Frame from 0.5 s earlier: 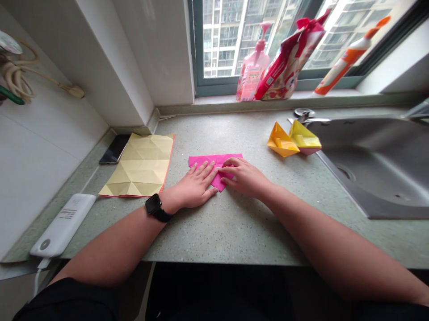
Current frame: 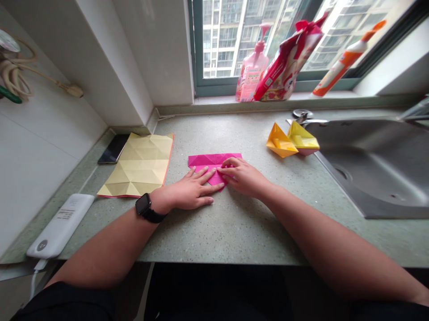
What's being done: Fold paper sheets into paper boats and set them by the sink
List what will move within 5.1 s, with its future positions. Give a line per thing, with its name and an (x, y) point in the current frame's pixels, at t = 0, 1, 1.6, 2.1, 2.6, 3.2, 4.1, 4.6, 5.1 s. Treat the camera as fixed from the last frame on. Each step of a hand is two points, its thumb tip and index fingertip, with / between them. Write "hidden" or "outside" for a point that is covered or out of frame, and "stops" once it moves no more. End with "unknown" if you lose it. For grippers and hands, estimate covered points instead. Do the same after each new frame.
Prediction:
pink folded paper sheet: (215, 168) (215, 168) (216, 177) (214, 179) (216, 178) (214, 177) (215, 177) (213, 174) (214, 173)
left hand: (212, 202)/(223, 188) (214, 185)/(212, 183) (206, 179)/(213, 172) (204, 180)/(215, 178) (203, 185)/(214, 182) (201, 183)/(214, 168) (199, 173)/(206, 156) (194, 168)/(200, 156) (205, 180)/(215, 180)
right hand: (223, 176)/(216, 177) (227, 170)/(220, 167) (239, 169)/(219, 165) (232, 171)/(221, 170) (227, 182)/(224, 186) (225, 182)/(220, 184) (230, 172)/(221, 167) (232, 168)/(224, 165) (227, 177)/(218, 181)

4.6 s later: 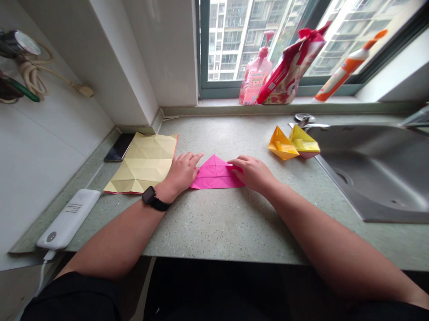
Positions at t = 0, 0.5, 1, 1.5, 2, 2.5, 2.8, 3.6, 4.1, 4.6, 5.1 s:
pink folded paper sheet: (215, 174) (216, 173) (217, 174) (219, 175) (220, 171) (218, 172) (219, 173) (218, 172) (220, 169) (223, 170) (219, 171)
left hand: (197, 168)/(203, 156) (208, 180)/(218, 180) (206, 183)/(216, 181) (208, 182)/(216, 181) (218, 187)/(222, 178) (204, 182)/(207, 182) (200, 181)/(194, 182) (198, 177)/(199, 181) (208, 169)/(210, 162) (213, 175)/(218, 168) (213, 180)/(214, 178)
right hand: (234, 168)/(227, 165) (229, 178)/(220, 181) (231, 180)/(226, 185) (261, 178)/(248, 180) (230, 177)/(220, 178) (229, 179)/(222, 179) (228, 179)/(221, 180) (225, 179)/(221, 177) (232, 169)/(222, 169) (227, 164)/(228, 150) (239, 164)/(232, 163)

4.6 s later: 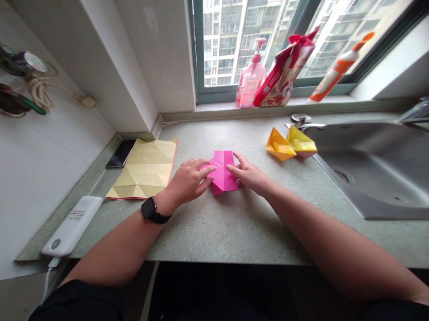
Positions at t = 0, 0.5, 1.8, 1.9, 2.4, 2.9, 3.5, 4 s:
left hand: (212, 178)/(217, 170) (213, 183)/(213, 180) (211, 186)/(213, 188) (211, 186)/(211, 189) (210, 182)/(205, 186) (203, 174)/(202, 177) (195, 171)/(201, 168) (207, 185)/(219, 182)
right hand: (225, 166)/(227, 152) (238, 166)/(231, 166) (225, 184)/(222, 187) (226, 184)/(223, 187) (229, 184)/(227, 187) (230, 175)/(234, 180) (236, 171)/(239, 174) (228, 173)/(229, 164)

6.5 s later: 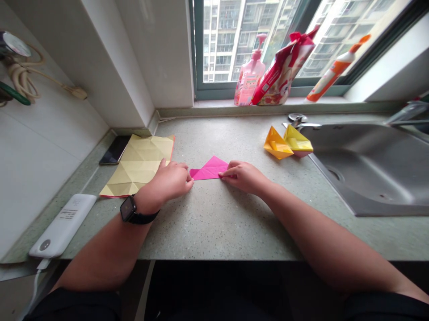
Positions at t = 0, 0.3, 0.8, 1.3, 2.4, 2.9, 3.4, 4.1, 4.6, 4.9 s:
pink folded paper sheet: (212, 169) (212, 169) (215, 171) (204, 167) (206, 173) stops
left hand: (193, 179)/(188, 186) (198, 166)/(203, 166) (203, 183)/(215, 181) (205, 182)/(207, 180) (213, 187)/(221, 185) (215, 188)/(220, 188) (215, 188)/(223, 186) (215, 189)/(221, 188) stops
right hand: (220, 178)/(219, 181) (221, 177)/(218, 179) (225, 171)/(217, 170) (219, 185)/(215, 180) (229, 178)/(226, 182) (225, 175)/(227, 177) (225, 177)/(223, 174) (223, 179)/(223, 161) (230, 169)/(228, 154) (224, 176)/(222, 158)

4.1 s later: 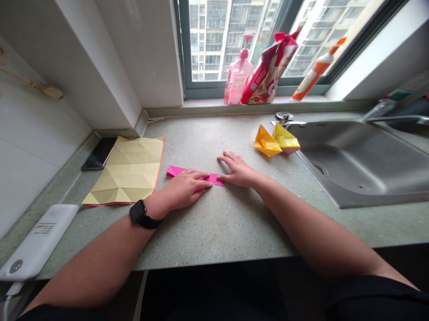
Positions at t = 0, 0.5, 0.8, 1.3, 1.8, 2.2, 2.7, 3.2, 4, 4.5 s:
pink folded paper sheet: (198, 176) (198, 175) (198, 176) (200, 176) (200, 173) (207, 170) (209, 170) (211, 167) stops
left hand: (207, 190)/(214, 188) (207, 190)/(213, 188) (207, 190)/(212, 189) (205, 185)/(206, 185) (201, 184)/(202, 177) (207, 193)/(207, 172) (205, 194)/(206, 182) (205, 187)/(206, 185) (203, 183)/(200, 183) (201, 186)/(203, 186)
right hand: (215, 179)/(215, 160) (222, 168)/(219, 153) (216, 176)/(214, 158) (208, 182)/(208, 162) (210, 182)/(204, 178) (215, 181)/(216, 177) (217, 178)/(213, 169) (213, 184)/(208, 181) (213, 183)/(204, 178) (210, 191)/(203, 190)

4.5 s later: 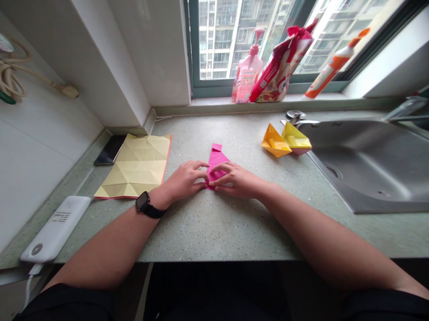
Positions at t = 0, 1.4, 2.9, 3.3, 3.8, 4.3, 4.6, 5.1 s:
pink folded paper sheet: (217, 165) (215, 166) (222, 162) (243, 126) (215, 166) stops
left hand: (207, 184)/(208, 184) (203, 192)/(203, 197) (207, 192)/(212, 193) (204, 171)/(210, 171) (212, 194)/(209, 170) (206, 185)/(206, 186) (209, 187)/(208, 188) (213, 185)/(209, 189)
right hand: (215, 189)/(208, 188) (218, 181)/(217, 185) (230, 156)/(232, 159) (251, 142)/(252, 145) (225, 171)/(224, 172) (222, 181)/(212, 177) (220, 182)/(215, 184) (220, 181)/(216, 184)

